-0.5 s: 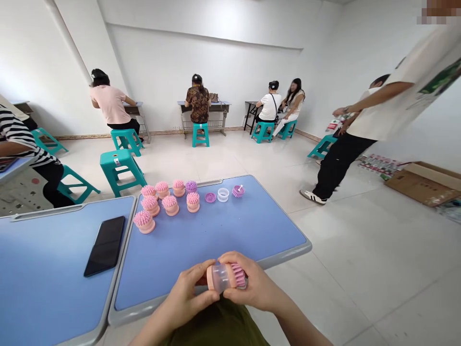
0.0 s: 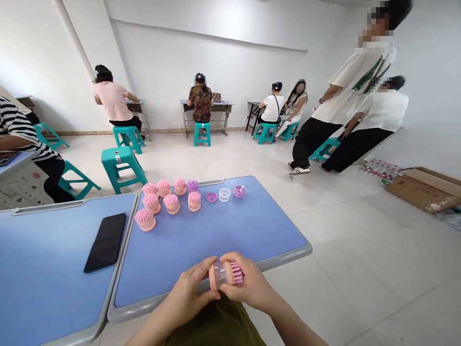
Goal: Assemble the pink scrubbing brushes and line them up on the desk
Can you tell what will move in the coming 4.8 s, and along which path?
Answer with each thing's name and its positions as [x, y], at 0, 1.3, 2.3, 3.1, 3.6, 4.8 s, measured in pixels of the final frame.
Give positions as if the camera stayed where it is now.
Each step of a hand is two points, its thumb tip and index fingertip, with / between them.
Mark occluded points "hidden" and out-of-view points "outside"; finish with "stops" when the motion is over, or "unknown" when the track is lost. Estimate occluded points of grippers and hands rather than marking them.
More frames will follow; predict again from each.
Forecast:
pink scrubbing brush with clear body: [226, 275] [221, 267] [217, 270] [175, 223] stops
clear plastic ring: [224, 194] [224, 194] [224, 194] [224, 194] [224, 194] [227, 226]
purple brush head with white stem: [239, 192] [239, 192] [239, 192] [239, 192] [239, 192] [253, 220]
left hand: [220, 293]/[221, 262] [207, 264]/[214, 251] [213, 286]/[212, 260] [178, 230]/[176, 230] [173, 234]/[164, 227] [231, 237]/[227, 220]
right hand: [226, 288]/[220, 266] [219, 281]/[217, 258] [218, 283]/[212, 262] [220, 270]/[213, 247] [243, 203]/[243, 200] [248, 230]/[250, 212]

